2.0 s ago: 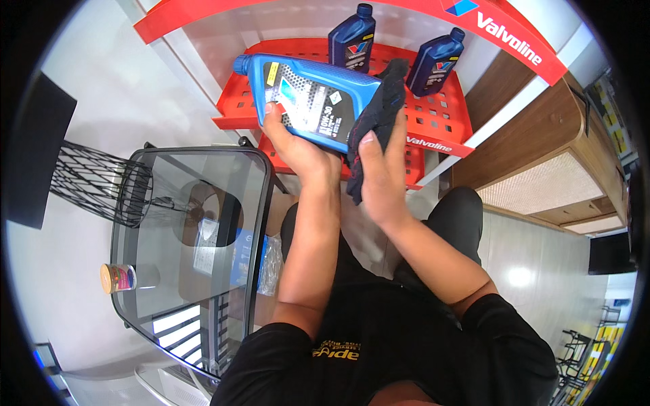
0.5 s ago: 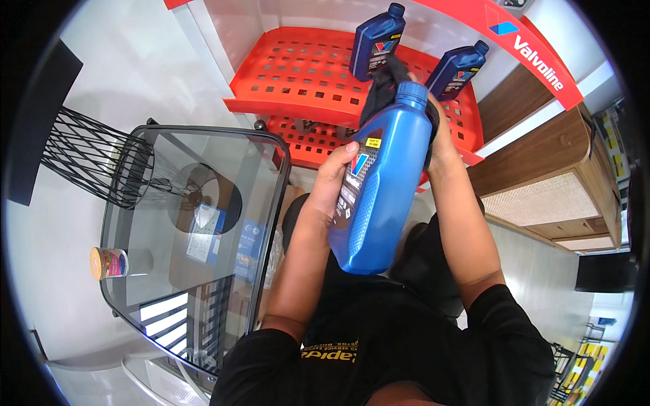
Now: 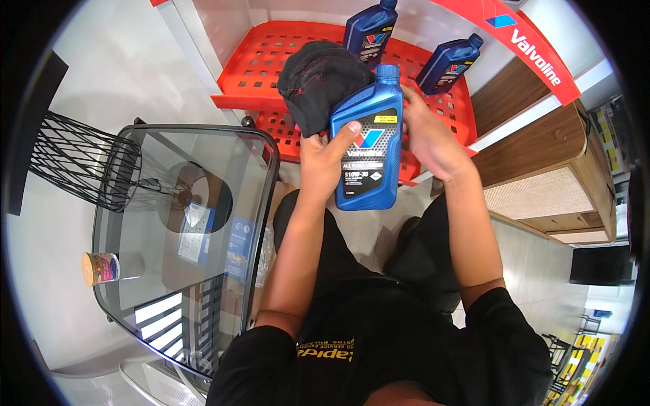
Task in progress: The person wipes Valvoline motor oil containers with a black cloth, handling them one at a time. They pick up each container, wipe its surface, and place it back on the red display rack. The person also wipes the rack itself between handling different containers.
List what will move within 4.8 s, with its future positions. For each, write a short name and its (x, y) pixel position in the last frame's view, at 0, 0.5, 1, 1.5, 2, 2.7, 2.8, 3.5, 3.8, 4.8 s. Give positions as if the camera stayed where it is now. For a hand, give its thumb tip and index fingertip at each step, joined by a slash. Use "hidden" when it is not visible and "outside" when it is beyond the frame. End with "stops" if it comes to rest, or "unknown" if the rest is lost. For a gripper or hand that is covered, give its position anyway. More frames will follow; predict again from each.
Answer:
blue Valvoline motor oil bottle: (368, 143) (393, 141) (351, 64) (362, 77) (389, 141) (394, 137) (392, 134) (400, 134) (402, 118) (281, 33)
black cloth: (320, 83) (350, 92) (320, 59) (269, 62) (312, 51) (265, 46) (261, 53) (308, 97) (335, 89) (371, 150)
left hand: (357, 123)/(351, 105) (337, 82)/(353, 88) (325, 65)/(315, 55) (269, 40)/(251, 42) (316, 66)/(312, 50) (274, 60)/(276, 55) (273, 67)/(273, 61) (317, 96)/(312, 95) (355, 77)/(341, 82) (359, 141)/(363, 137)
right hand: (402, 102)/(391, 85) (383, 128)/(386, 96) (348, 40)/(353, 30) (366, 56)/(363, 42) (384, 132)/(368, 96) (395, 129)/(384, 97) (393, 126)/(383, 93) (408, 126)/(396, 86) (406, 108)/(399, 70) (286, 17)/(284, 6)

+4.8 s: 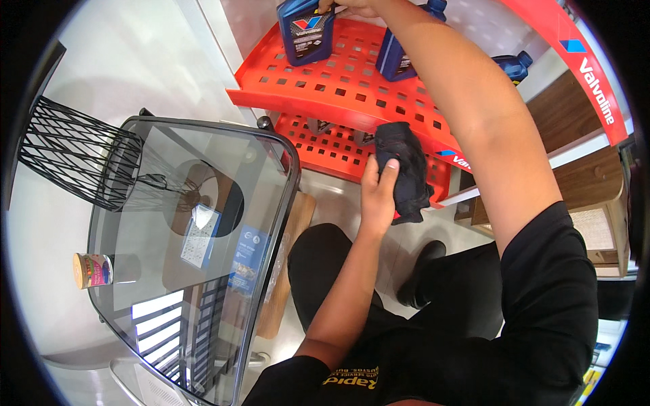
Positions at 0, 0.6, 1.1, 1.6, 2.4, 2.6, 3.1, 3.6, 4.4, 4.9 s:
black cloth: (404, 171) (409, 179) (411, 181) (404, 179) (293, 102) (241, 98) (306, 108) (422, 142) (484, 166) (383, 177)
left hand: (392, 160)/(396, 154) (404, 167)/(411, 156) (398, 167)/(406, 154) (392, 166)/(400, 155) (303, 157)/(328, 134) (321, 159)/(338, 145) (305, 156)/(325, 148) (313, 153)/(335, 149) (406, 192)/(409, 190) (371, 173)/(374, 172)
right hand: (314, 11)/outside outside outside outside (295, 100)/(287, 66) (248, 96)/(250, 79) (312, 120)/(311, 99) (426, 154)/(426, 127) (498, 177)/(488, 153) (448, 214)/(451, 182)

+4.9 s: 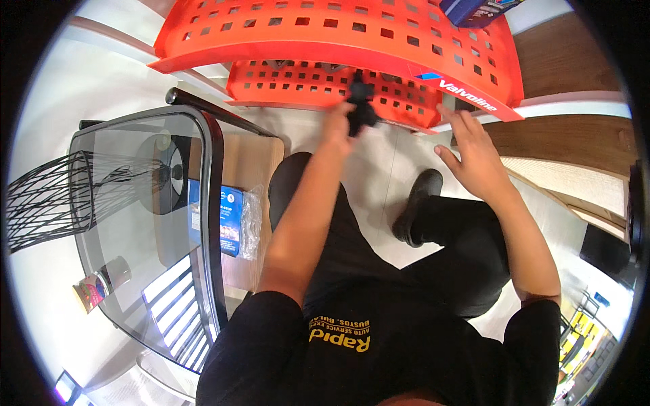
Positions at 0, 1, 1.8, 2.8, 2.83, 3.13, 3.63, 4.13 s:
black cloth: (361, 105) (276, 98) (405, 120) (416, 107) (416, 107) (410, 105) (381, 101) (429, 124)
left hand: (345, 102)/(349, 100) (297, 98)/(273, 97) (420, 130)/(404, 111) (419, 115)/(424, 101) (419, 112)/(425, 97) (421, 114)/(429, 103) (380, 106)/(386, 106) (418, 131)/(424, 126)
right hand: (440, 151)/(442, 112) (434, 195)/(425, 170) (435, 203)/(428, 177) (430, 213)/(424, 185) (430, 213)/(424, 186) (433, 217)/(427, 190) (429, 198)/(424, 172) (423, 180)/(419, 170)

